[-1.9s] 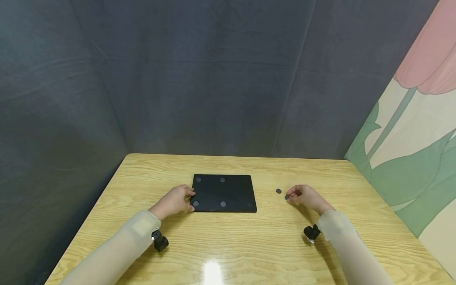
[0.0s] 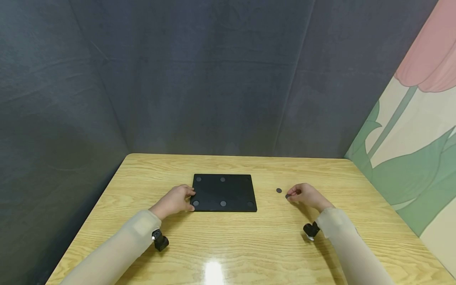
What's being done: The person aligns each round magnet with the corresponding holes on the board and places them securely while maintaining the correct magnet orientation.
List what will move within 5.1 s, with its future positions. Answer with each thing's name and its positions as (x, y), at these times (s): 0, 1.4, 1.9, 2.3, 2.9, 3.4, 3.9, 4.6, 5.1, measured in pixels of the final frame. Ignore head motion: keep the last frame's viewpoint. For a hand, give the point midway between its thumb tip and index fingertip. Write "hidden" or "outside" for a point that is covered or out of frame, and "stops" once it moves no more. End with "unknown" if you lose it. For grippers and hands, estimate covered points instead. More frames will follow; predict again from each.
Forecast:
round dark gray magnet: (288, 196) (272, 184) (264, 187) (259, 192) (253, 197) (251, 200) stops
right hand: (293, 198) (277, 186) (270, 190) (265, 194) (259, 200) (257, 202) stops

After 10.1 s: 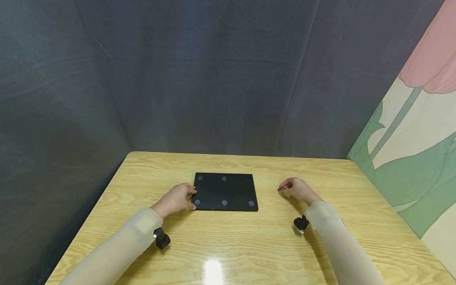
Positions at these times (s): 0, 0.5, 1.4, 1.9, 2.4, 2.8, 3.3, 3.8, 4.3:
round dark gray magnet: (280, 189) (280, 189) (280, 189) (280, 188) (276, 180) (271, 174) (264, 168) (256, 167) (251, 171)
right hand: (285, 191) (285, 191) (285, 191) (285, 189) (282, 181) (277, 176) (269, 170) (261, 169) (257, 172)

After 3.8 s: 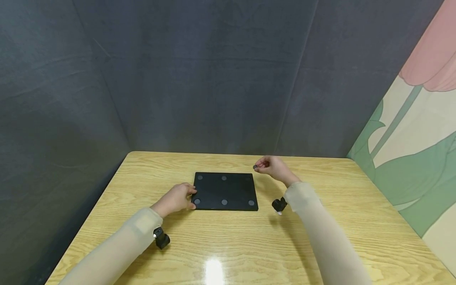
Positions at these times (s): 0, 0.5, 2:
round dark gray magnet: (255, 166) (251, 170) (248, 177)
right hand: (261, 168) (256, 172) (254, 179)

